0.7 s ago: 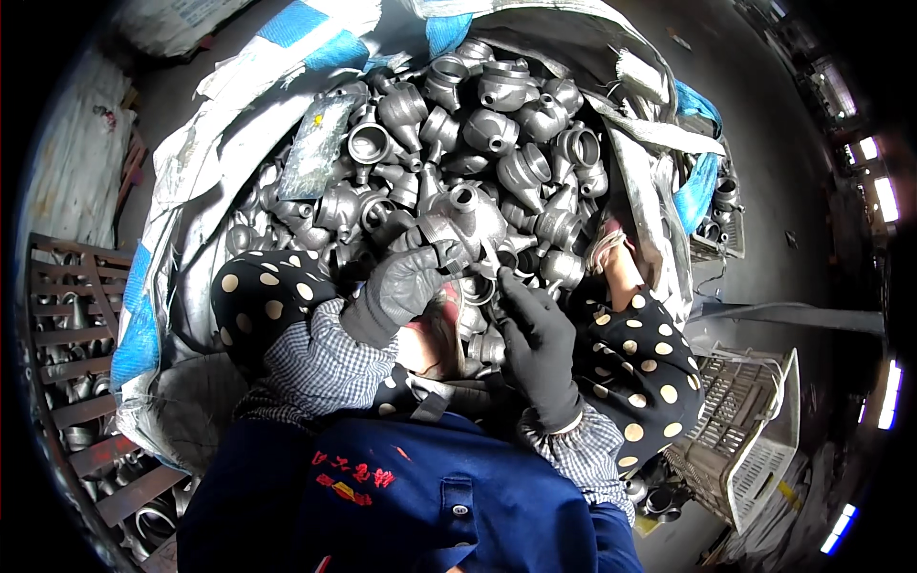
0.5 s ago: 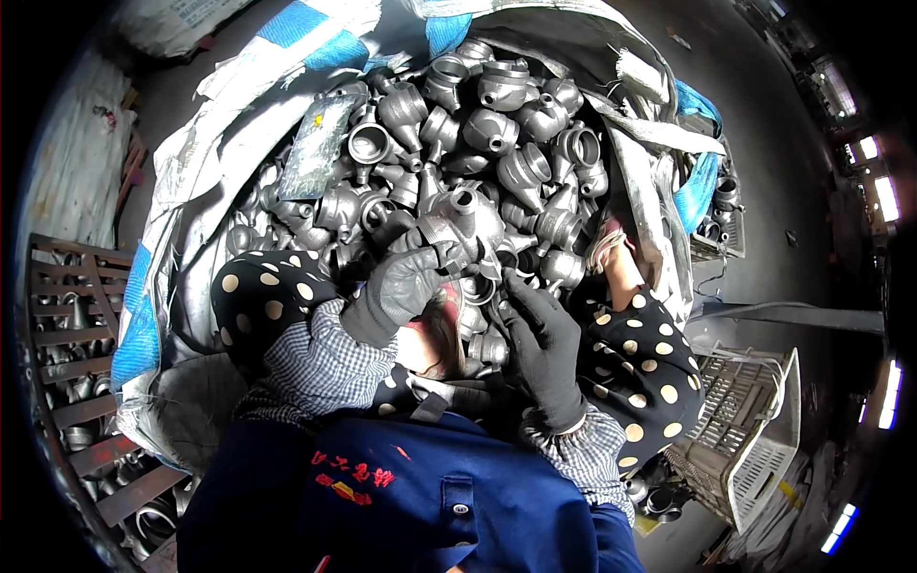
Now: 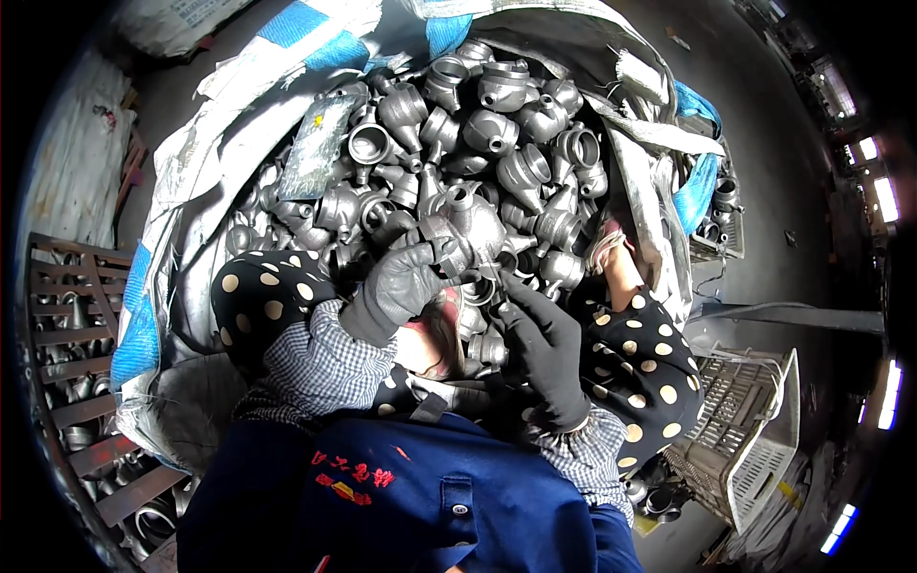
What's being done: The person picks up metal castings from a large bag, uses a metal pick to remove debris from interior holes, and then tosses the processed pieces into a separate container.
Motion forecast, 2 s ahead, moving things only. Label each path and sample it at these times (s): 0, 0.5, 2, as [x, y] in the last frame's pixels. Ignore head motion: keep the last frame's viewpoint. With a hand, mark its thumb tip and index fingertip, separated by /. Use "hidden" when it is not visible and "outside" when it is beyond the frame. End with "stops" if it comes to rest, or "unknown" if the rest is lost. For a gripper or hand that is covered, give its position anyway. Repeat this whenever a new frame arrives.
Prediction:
gray metal casting with spout: [464, 232] [467, 234] [465, 272]
flat metal pick: [496, 269] [491, 275] [509, 286]
left hand: [436, 250]/[442, 237] [442, 263]/[448, 248] [435, 251]/[463, 236]
right hand: [509, 308]/[507, 278] [506, 309]/[497, 285] [544, 323]/[529, 288]

